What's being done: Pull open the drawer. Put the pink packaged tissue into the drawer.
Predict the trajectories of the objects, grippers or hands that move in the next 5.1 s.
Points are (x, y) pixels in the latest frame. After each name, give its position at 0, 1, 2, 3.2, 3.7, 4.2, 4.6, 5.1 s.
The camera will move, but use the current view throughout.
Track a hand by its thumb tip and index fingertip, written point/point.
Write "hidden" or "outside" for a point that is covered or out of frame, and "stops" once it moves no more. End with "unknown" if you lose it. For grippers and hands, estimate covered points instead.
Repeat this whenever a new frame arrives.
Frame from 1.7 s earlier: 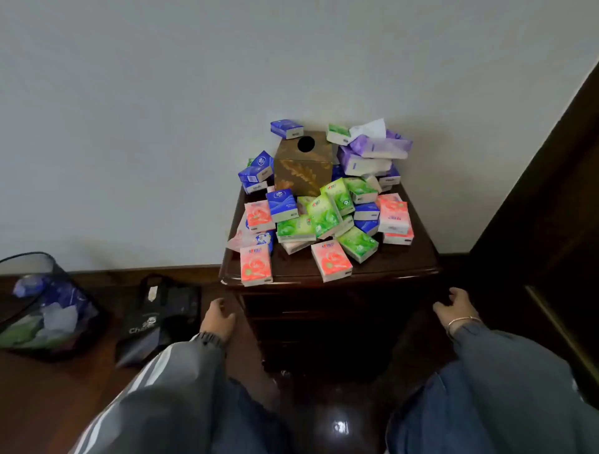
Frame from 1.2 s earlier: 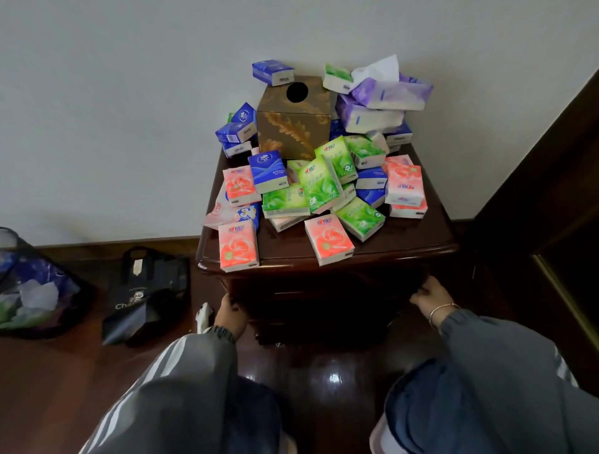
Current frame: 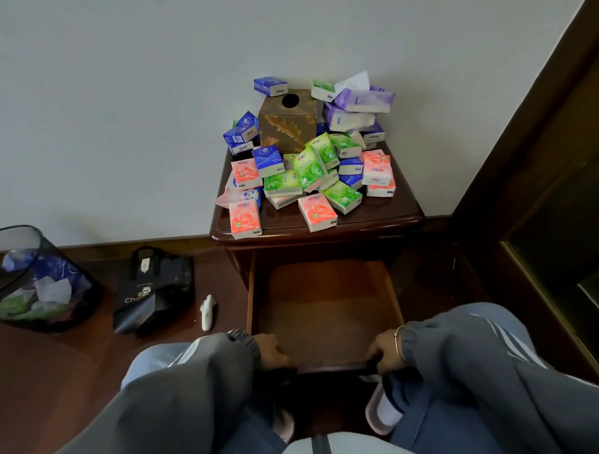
pink tissue pack: (244, 218) (244, 218) (256, 217) (309, 211) (334, 228) (273, 250) (269, 262) (180, 288)
pink tissue pack: (317, 212) (317, 212) (377, 178) (390, 157) (386, 194) (329, 237) (330, 254) (311, 305)
pink tissue pack: (376, 168) (376, 168) hidden (375, 175) (364, 211) (306, 249) (309, 267) (305, 327)
pink tissue pack: (381, 188) (381, 188) hidden (381, 191) (356, 231) (291, 256) (288, 264) (211, 283)
left hand: (299, 359)/(285, 358) (269, 248)/(273, 253) (268, 221)/(257, 213) (322, 211)/(318, 206) (347, 207)/(356, 210) (303, 258)/(304, 250) (299, 272)/(273, 262) (201, 289)/(203, 279)
right hand: (378, 370)/(371, 367) (369, 250)/(362, 249) (364, 194)/(384, 160) (373, 171)/(382, 167) (374, 209)/(351, 195) (312, 255)/(305, 248) (310, 273)/(314, 262) (303, 330)/(310, 324)

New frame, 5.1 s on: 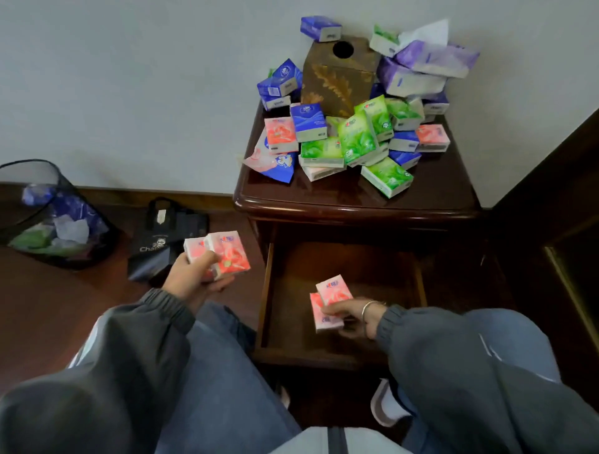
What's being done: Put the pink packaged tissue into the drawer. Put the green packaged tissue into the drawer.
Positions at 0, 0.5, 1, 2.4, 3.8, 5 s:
pink tissue pack: (197, 255) (192, 262) (200, 264) (266, 278) (301, 336) hidden
pink tissue pack: (334, 292) (300, 319) (291, 327) (279, 322) stops
pink tissue pack: (324, 313) (297, 336) (279, 338) hidden hidden hidden
pink tissue pack: (229, 253) (219, 255) (226, 256) (283, 279) (302, 331) (307, 321)
left hand: (218, 259)/(222, 248) (211, 261)/(214, 253) (218, 261)/(220, 254) (289, 282)/(293, 276) (268, 286)/(271, 305) (371, 165)/(351, 105)
right hand: (321, 315)/(329, 310) (286, 326)/(299, 326) (295, 315)/(297, 325) (286, 283)/(286, 275) (302, 345)/(300, 334) (379, 188)/(403, 160)

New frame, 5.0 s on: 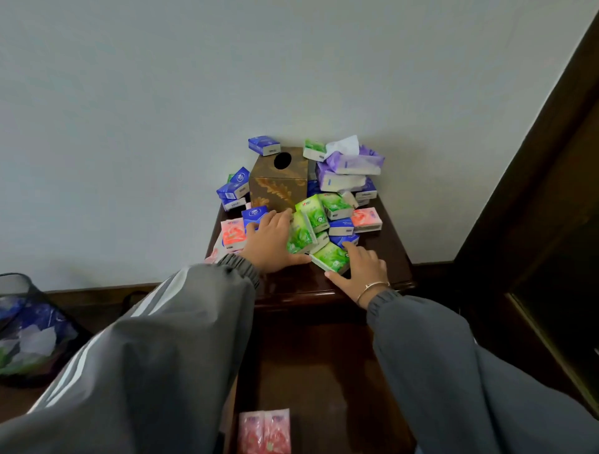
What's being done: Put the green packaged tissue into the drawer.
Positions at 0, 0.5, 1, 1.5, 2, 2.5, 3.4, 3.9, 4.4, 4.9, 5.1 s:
green tissue pack: (330, 257) (334, 258) (337, 260) (358, 253) (309, 240) (326, 250) (344, 379) (345, 404) (347, 425) (332, 434) (330, 433)
pair of green tissue packs: (305, 225) (311, 214) (316, 214) (277, 200) (229, 224) (268, 264) (306, 403) (310, 424) (306, 431) (304, 434) (305, 436)
green tissue pack: (319, 242) (319, 242) (319, 242) (319, 242) (303, 250) (320, 263) (340, 397) (340, 415) (337, 432) hidden hidden
left hand: (312, 255)/(290, 206) (313, 232)/(304, 193) (324, 232)/(311, 193) (289, 220)/(267, 180) (244, 241)/(221, 203) (275, 287)/(263, 239) (305, 433)/(302, 377) (310, 446)/(305, 393) (317, 417)/(316, 399) (308, 414)/(311, 406) (309, 417)/(312, 408)
right hand: (325, 272)/(344, 243) (335, 272)/(345, 246) (337, 274)/(347, 247) (356, 271)/(369, 246) (301, 255)/(321, 238) (319, 272)/(348, 242) (333, 390)/(355, 374) (335, 425)/(358, 392) (338, 406)/(349, 407) (332, 415)/(341, 418) (335, 426)/(339, 424)

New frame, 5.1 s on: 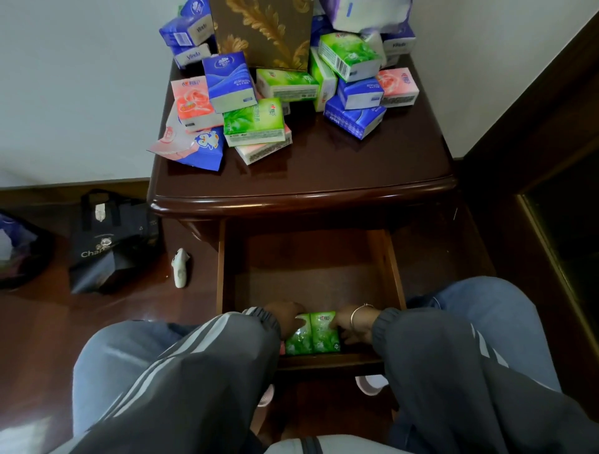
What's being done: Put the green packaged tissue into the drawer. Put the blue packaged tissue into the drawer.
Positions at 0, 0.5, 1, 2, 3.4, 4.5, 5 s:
green tissue pack: (349, 56) (349, 56) (349, 56) (348, 59) (411, 115) (247, 102) (241, 103)
green tissue pack: (254, 122) (254, 122) (254, 122) (254, 122) (254, 122) (254, 122) (252, 134)
blue tissue pack: (229, 81) (229, 81) (230, 82) (235, 68) (350, 91) (121, 106) (140, 140)
blue tissue pack: (355, 117) (355, 117) (355, 117) (355, 117) (365, 121) (150, 142) (163, 175)
blue tissue pack: (360, 93) (360, 93) (360, 93) (366, 94) (336, 164) stops
left hand: (303, 318)/(305, 309) (304, 257)/(312, 243) (220, 78)/(195, 65) (264, 73)/(234, 64) (374, 88)/(360, 105) (140, 111)/(151, 119) (148, 141)/(159, 151)
right hand: (330, 327)/(333, 323) (325, 273)/(326, 260) (352, 107)/(387, 58) (343, 79)/(370, 47) (399, 135)/(427, 114) (258, 128)/(254, 83) (249, 137)/(252, 81)

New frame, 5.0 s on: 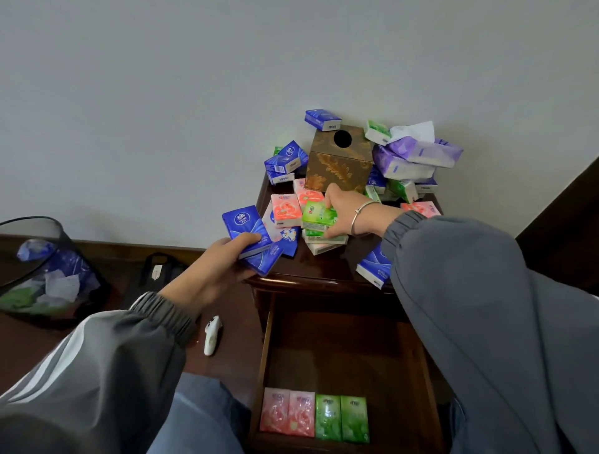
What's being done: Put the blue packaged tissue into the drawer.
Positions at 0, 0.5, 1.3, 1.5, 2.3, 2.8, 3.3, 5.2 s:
green tissue pack: (319, 215) (336, 231) (300, 226) (298, 224) (370, 284) (375, 255) (404, 321) (382, 423)
green tissue pack: (323, 236) (303, 238) (300, 248) (298, 248) (342, 307) (347, 260) (384, 332) hidden
blue tissue pack: (246, 229) (272, 250) (268, 245) (267, 246) (315, 295) (322, 274) (352, 326) (323, 358)
blue tissue pack: (264, 256) (292, 273) (286, 273) (286, 273) (344, 333) (332, 293) (362, 321) (335, 382)
left hand: (262, 234)/(260, 239) (288, 251)/(287, 249) (285, 246)/(278, 249) (284, 247)/(277, 250) (334, 291)/(344, 298) (356, 280)/(320, 256) (359, 337)/(356, 304) (330, 357)/(322, 351)
right hand: (321, 237)/(328, 203) (335, 251)/(346, 221) (288, 240)/(318, 216) (286, 238)/(316, 215) (365, 315)/(354, 263) (353, 261)/(367, 257) (381, 331)/(383, 322) (388, 389)/(391, 383)

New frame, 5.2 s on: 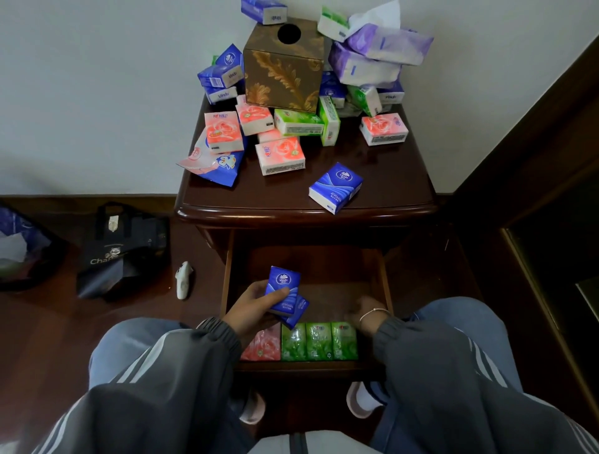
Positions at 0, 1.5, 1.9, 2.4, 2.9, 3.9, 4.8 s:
blue tissue pack: (282, 289) (355, 308) (363, 309) (362, 316) (362, 323) (363, 343) (373, 343)
blue tissue pack: (294, 311) (346, 319) hidden hidden hidden hidden hidden
left hand: (288, 288)/(282, 284) (296, 320)/(295, 304) (288, 337)/(289, 317) (305, 330)/(307, 311) (335, 348)/(346, 331) (330, 347)/(346, 328) (279, 252)/(291, 240)
right hand: (348, 311)/(353, 306) (346, 325)/(365, 304) (350, 325)/(379, 305) (349, 332)/(378, 311) (365, 328)/(379, 317) (364, 320)/(355, 304) (328, 278)/(320, 261)

